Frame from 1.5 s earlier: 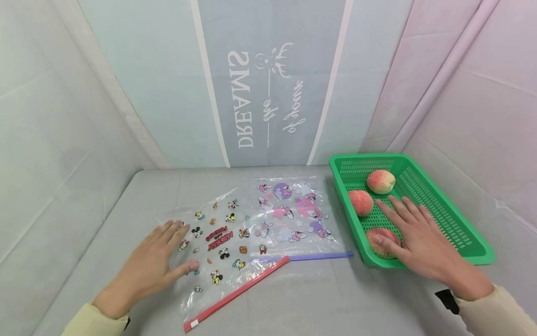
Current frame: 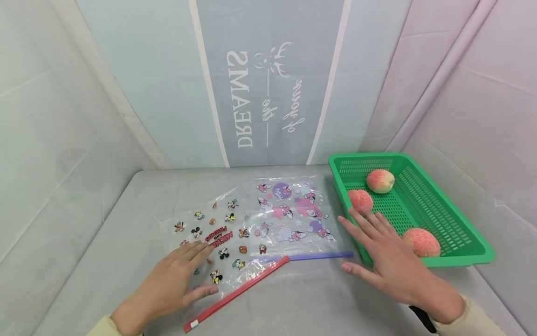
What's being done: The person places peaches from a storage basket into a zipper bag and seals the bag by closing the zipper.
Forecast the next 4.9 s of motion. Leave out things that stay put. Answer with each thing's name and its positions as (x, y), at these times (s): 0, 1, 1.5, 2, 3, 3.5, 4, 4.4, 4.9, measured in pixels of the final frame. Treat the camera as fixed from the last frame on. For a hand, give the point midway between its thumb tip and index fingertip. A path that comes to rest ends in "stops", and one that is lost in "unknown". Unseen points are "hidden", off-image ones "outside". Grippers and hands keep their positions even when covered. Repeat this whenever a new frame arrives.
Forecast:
left hand: (218, 271) (227, 299) (229, 303) (226, 305) (228, 301) (231, 300) (233, 304) (231, 304) (227, 294)

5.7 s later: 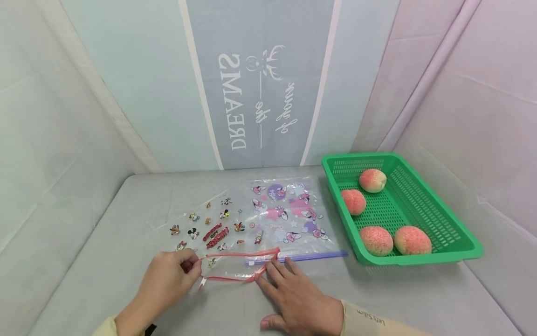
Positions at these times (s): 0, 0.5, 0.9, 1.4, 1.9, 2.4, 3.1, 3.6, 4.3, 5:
left hand: (199, 272) (194, 262) (191, 259) (203, 266) (208, 272) (195, 258) (207, 268) (211, 268) stops
right hand: (259, 305) (259, 304) (260, 305) (259, 306) (258, 306) (258, 305) (259, 301) (273, 283) (307, 242) (351, 213)

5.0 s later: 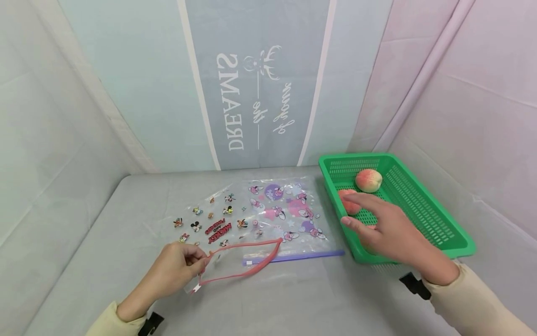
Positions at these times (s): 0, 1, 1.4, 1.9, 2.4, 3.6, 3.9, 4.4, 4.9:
pink and yellow peach: (374, 238) (374, 238) (374, 238) (373, 237) (372, 238) (370, 218) (354, 225) (324, 237) (301, 246)
right hand: (348, 210) (370, 218) (371, 227) (371, 239) (370, 238) (376, 217) (358, 223) (326, 235) (304, 244)

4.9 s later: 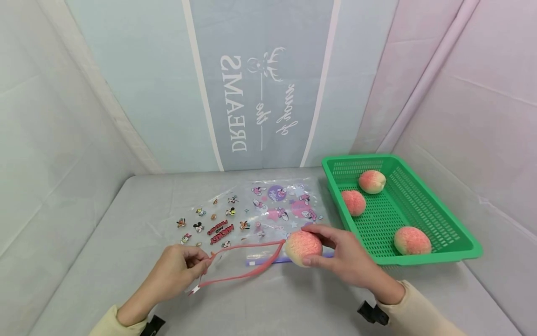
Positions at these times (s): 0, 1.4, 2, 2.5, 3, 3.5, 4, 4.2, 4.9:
pink and yellow peach: (304, 248) (262, 261) (256, 260) (249, 260) (241, 259) (242, 252) (244, 242) (245, 236) (236, 233)
left hand: (211, 269) (212, 270) (213, 271) (215, 271) (217, 271) (217, 272) (219, 275) stops
right hand: (306, 246) (262, 264) (256, 265) (249, 261) (241, 258) (246, 253) stops

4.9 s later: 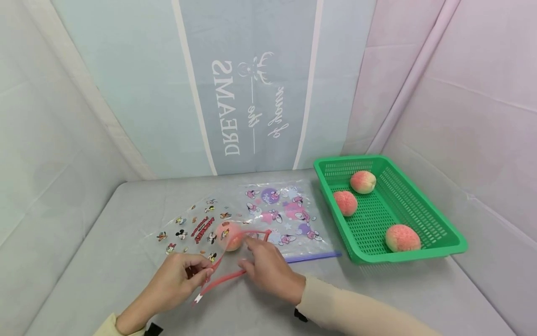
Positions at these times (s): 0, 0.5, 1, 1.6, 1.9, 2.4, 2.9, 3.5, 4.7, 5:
pink peach: (346, 203) (346, 203) (346, 203) (346, 203) (346, 203) (346, 203) (346, 203) (345, 204) (349, 182) (342, 176)
right hand: (242, 256) (259, 250) (285, 230) (316, 199) (331, 184) (346, 172) (348, 182) (348, 195) (355, 179) (348, 175)

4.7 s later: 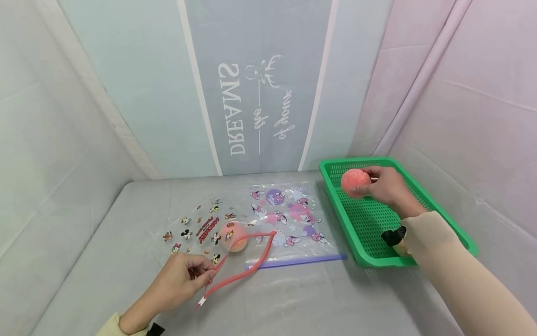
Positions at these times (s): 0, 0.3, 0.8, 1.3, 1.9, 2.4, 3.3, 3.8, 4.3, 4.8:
pink peach: (356, 183) (349, 177) (321, 194) (296, 220) (268, 248) (250, 253) (237, 247) (230, 237) (227, 227) (224, 229)
left hand: (218, 281) (215, 276) (214, 271) (212, 268) (213, 268) (213, 268) (219, 272) stops
right hand: (362, 181) (354, 177) (327, 195) (300, 222) (271, 252) (252, 256) (238, 250) (233, 244) (229, 231) (228, 234)

